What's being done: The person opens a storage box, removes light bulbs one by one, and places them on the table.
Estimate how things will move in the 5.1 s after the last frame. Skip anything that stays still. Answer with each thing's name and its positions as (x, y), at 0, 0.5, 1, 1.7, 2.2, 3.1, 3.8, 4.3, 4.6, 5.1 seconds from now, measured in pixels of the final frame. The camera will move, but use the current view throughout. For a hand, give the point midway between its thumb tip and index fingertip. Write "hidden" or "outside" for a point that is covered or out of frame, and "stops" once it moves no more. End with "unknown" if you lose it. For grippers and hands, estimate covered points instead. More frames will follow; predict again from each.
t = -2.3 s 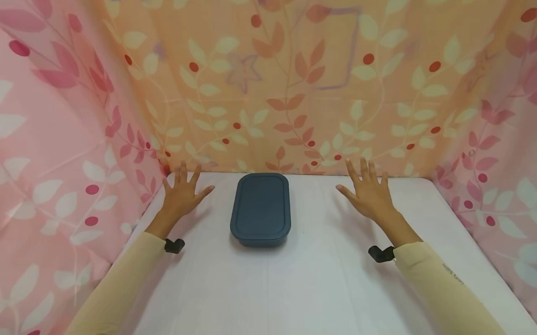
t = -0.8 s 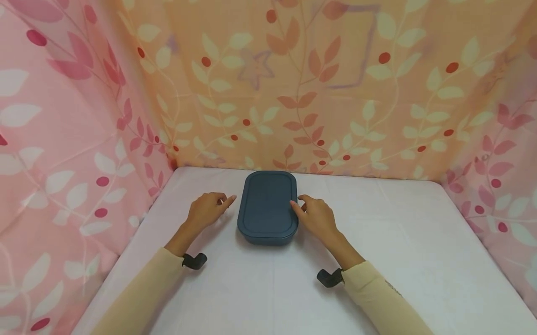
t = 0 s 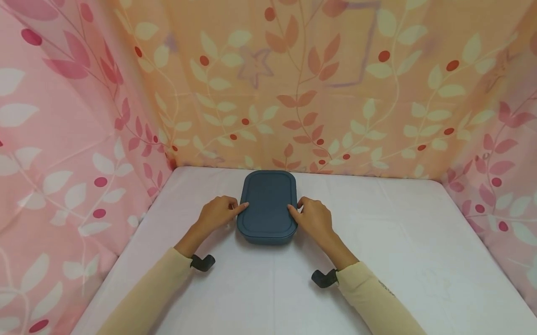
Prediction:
dark blue box lid: (267, 204) (267, 204) (266, 204) (266, 203) (266, 203) (254, 198) (228, 199) (213, 201) (207, 203) (197, 205)
left hand: (240, 211) (238, 211) (238, 211) (237, 211) (237, 211) (224, 208) (197, 209) (183, 210) (175, 212) (166, 215)
right hand: (293, 209) (294, 209) (294, 210) (293, 209) (293, 208) (280, 201) (252, 208) (237, 212) (227, 216) (216, 218)

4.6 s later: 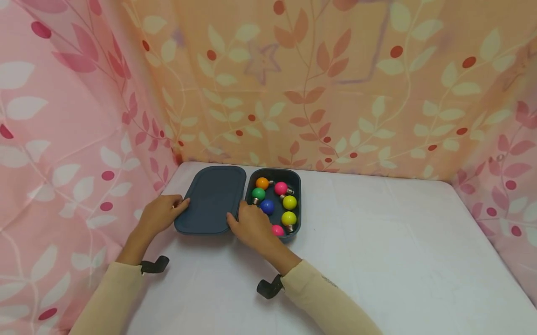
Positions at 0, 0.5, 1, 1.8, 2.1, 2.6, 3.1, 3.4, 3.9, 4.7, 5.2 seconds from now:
dark blue box lid: (211, 199) (202, 201) (198, 207) (201, 215) stops
left hand: (180, 208) (171, 210) (168, 215) (172, 223) (171, 222) (190, 206) (217, 194) (230, 193) (242, 193) (247, 191) (247, 193)
right hand: (232, 213) (220, 215) (213, 222) (218, 228) (216, 227) (209, 232) (243, 218) (261, 209) (278, 206) stops

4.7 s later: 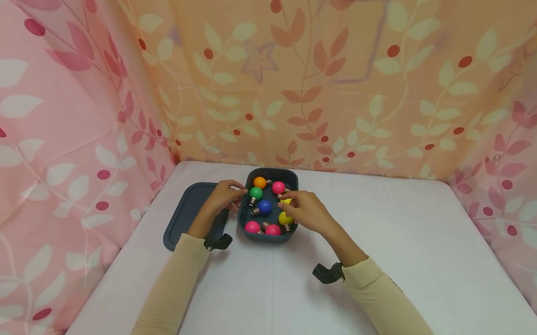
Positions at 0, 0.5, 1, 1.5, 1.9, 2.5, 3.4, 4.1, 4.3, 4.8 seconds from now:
blue light bulb: (263, 207) (263, 207) (263, 207) (263, 207) (263, 205) (262, 206) (277, 199) (293, 195) (298, 193) (308, 189)
right hand: (278, 205) (278, 204) (272, 204) (265, 203) (262, 205) (261, 208) (277, 201) (294, 197) (298, 194) (310, 190)

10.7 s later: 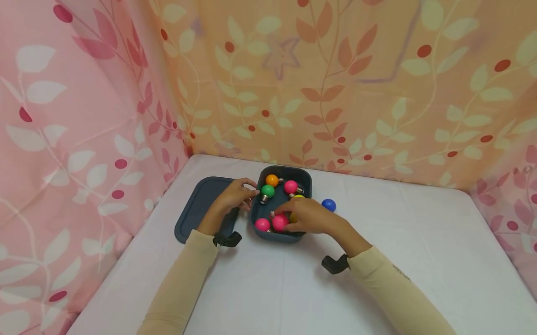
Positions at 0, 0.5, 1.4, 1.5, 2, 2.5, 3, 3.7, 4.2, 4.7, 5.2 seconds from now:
pink light bulb: (280, 222) (297, 212) (334, 211) (337, 211) (348, 212) stops
right hand: (278, 225) (296, 215) (335, 214) (338, 214) (350, 215) (348, 216) (347, 217) (350, 209) (336, 206) (308, 208) (280, 212)

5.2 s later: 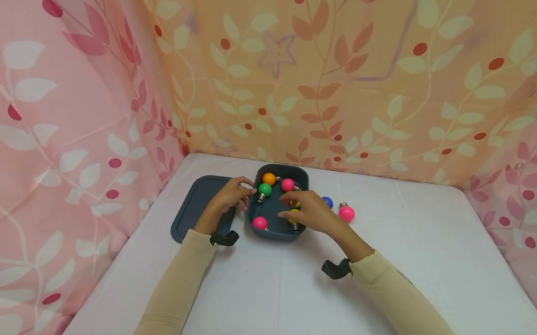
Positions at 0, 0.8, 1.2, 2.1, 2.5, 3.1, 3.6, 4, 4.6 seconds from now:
pink light bulb: (260, 223) (260, 223) (260, 222) (261, 220) (265, 217) (275, 213) (290, 210) (303, 210) (325, 214)
right hand: (278, 211) (262, 219) (259, 223) (259, 223) (262, 218) (273, 215) (290, 209) (303, 211) (325, 214)

